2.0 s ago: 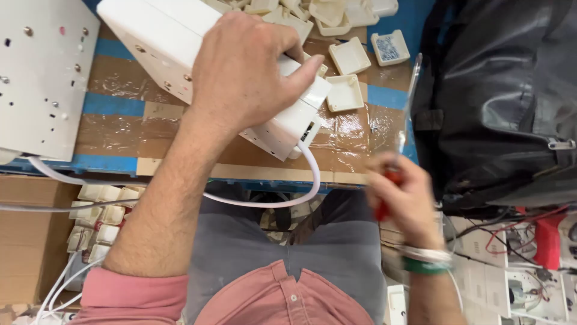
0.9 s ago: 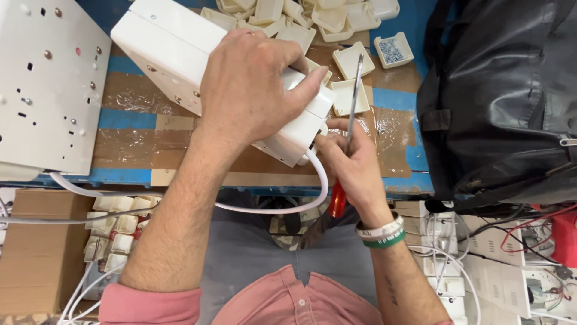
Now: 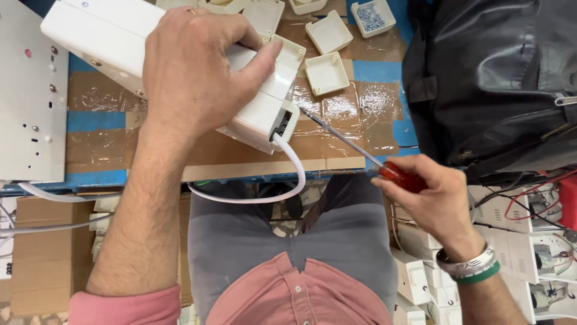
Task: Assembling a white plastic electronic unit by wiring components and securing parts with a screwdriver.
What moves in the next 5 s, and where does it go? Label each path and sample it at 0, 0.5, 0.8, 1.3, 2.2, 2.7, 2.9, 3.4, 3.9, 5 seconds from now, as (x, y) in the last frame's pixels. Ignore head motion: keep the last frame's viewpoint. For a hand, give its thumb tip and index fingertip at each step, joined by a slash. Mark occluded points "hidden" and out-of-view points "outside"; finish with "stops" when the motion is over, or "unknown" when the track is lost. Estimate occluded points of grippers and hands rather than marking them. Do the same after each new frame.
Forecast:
red-handled screwdriver: (371, 160) (387, 149) (380, 149) (382, 144) (378, 146) (377, 146) (377, 145) (376, 148) (375, 148) (388, 134)
white electronic unit with cable: (173, 68) (173, 67) (170, 71) (151, 75) (176, 80) stops
left hand: (269, 50)/(249, 54) (268, 52)/(250, 53) (272, 50)/(248, 53) (271, 137)/(259, 71) (184, 42)/(198, 46) (177, 39)/(198, 46) (176, 39)/(197, 44) (174, 40)/(197, 44) (175, 38)/(197, 45) (165, 37)/(182, 40)
right hand: (379, 182)/(392, 160) (400, 164)/(411, 145) (399, 164)/(403, 152) (394, 162)/(397, 146) (398, 153)/(395, 152) (399, 147)/(394, 152) (397, 155)/(396, 153) (395, 159)/(392, 155) (392, 161)/(388, 152) (406, 137)/(402, 138)

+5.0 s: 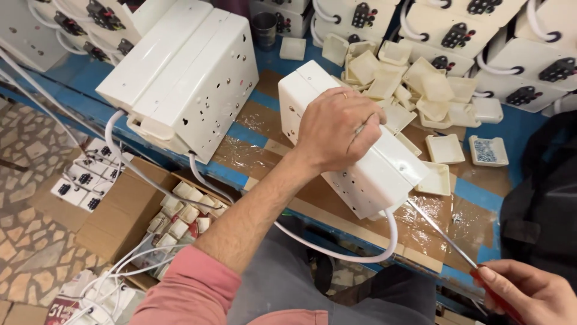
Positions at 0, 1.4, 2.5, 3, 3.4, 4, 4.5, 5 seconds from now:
red-handled screwdriver: (469, 262) (475, 262) (458, 268) (466, 269) (460, 268) (457, 267) (457, 269) (461, 269)
white electronic unit with cable: (350, 140) (360, 135) (348, 146) stops
left hand: (375, 121)/(376, 124) (387, 119)/(391, 123) (443, 244)/(451, 252) (437, 234)/(444, 244) (432, 235)/(445, 236) (434, 234)/(448, 238) (426, 225)/(440, 224) (426, 225)/(440, 229)
right hand: (488, 273)/(484, 273) (485, 276)/(483, 270) (504, 314)/(495, 321) (484, 302)/(504, 293) (484, 303)/(483, 291) (510, 311)/(488, 301) (508, 314)/(500, 298) (479, 305)/(501, 295)

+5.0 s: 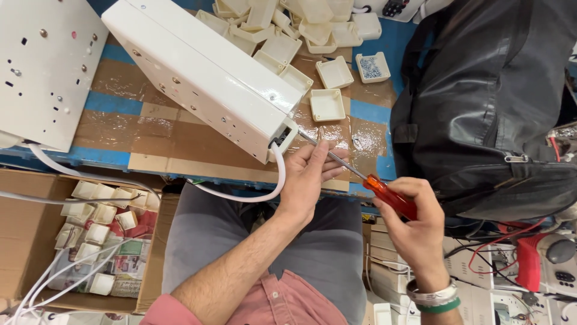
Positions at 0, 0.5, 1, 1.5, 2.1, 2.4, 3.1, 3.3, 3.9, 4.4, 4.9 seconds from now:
left hand: (322, 144)/(337, 145) (322, 142)/(337, 142) (316, 143)/(330, 133) (313, 143)/(326, 132) (312, 141)/(328, 135) (314, 141)/(329, 141) (288, 134)/(320, 134) (288, 135)/(319, 135) (287, 134)/(316, 138) stops
right hand: (378, 200)/(391, 185) (384, 200)/(391, 182) (388, 199)/(389, 184) (399, 194)/(390, 185) (386, 192)/(390, 179) (375, 196)/(387, 183) (382, 189)/(381, 180) (386, 177)/(376, 183) (380, 189)/(381, 176) (372, 192)/(379, 178) (377, 188)/(366, 202)

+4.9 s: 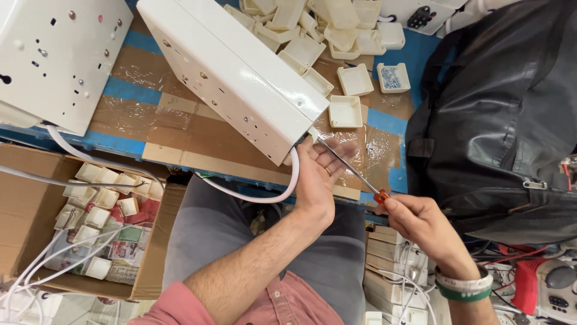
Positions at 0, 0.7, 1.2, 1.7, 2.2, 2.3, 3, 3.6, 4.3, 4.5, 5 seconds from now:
right hand: (389, 203)/(375, 215) (378, 205)/(391, 191) (389, 202)/(381, 202) (395, 199)/(382, 208) (397, 198)/(384, 203) (397, 196)/(383, 205) (378, 197)/(387, 183) (388, 199)/(390, 189) (390, 199)/(386, 192) (394, 194)/(385, 190) (386, 194)/(384, 194)

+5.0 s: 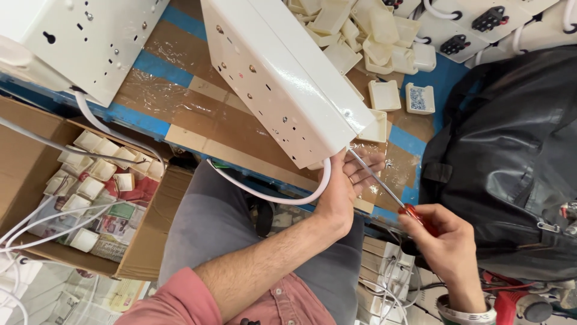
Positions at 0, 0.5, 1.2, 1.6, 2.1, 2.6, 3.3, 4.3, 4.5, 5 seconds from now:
red-handled screwdriver: (396, 199) (395, 202) (393, 202) (395, 204) (398, 215) (389, 247) (440, 278) (348, 226) (352, 225) (353, 225)
left hand: (334, 145)/(362, 154) (336, 147)/(364, 157) (364, 169)/(369, 165) (338, 145)/(365, 161) (347, 161)/(363, 170) (350, 181)/(358, 180) (392, 205)/(391, 205) (319, 191)/(329, 187) (321, 192)/(332, 191) (324, 195)/(330, 198)
right hand: (403, 215)/(399, 215) (398, 219)/(411, 210) (415, 226)/(410, 213) (401, 228)/(414, 218) (406, 244)/(409, 235) (401, 274)/(403, 266) (442, 306)/(441, 300) (360, 244)/(359, 235) (360, 242)/(362, 232) (358, 244)/(367, 228)

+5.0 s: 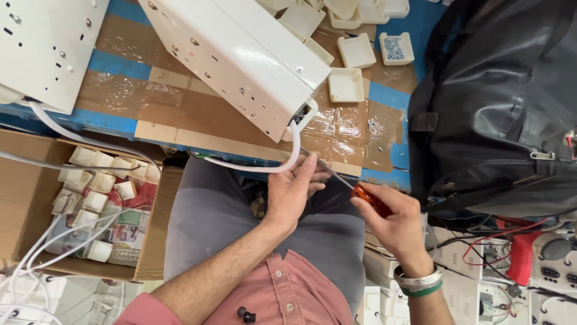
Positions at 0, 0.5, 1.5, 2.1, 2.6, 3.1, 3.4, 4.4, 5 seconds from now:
red-handled screwdriver: (347, 184) (345, 188) (350, 183) (348, 188) (346, 186) (348, 186) (349, 189) (380, 203) (351, 93)
left hand: (312, 159)/(319, 162) (315, 157)/(323, 166) (313, 156)/(322, 149) (310, 155)/(321, 146) (316, 155)/(328, 157) (314, 154)/(324, 155) (309, 155)/(323, 147) (283, 146)/(298, 138) (279, 144)/(294, 136)
right hand: (355, 201)/(361, 184) (382, 201)/(365, 218) (372, 206)/(369, 202) (383, 201)/(369, 215) (364, 211)/(377, 198) (364, 214)/(373, 202) (381, 209)/(371, 207) (374, 215)/(370, 214) (300, 134)/(318, 104)

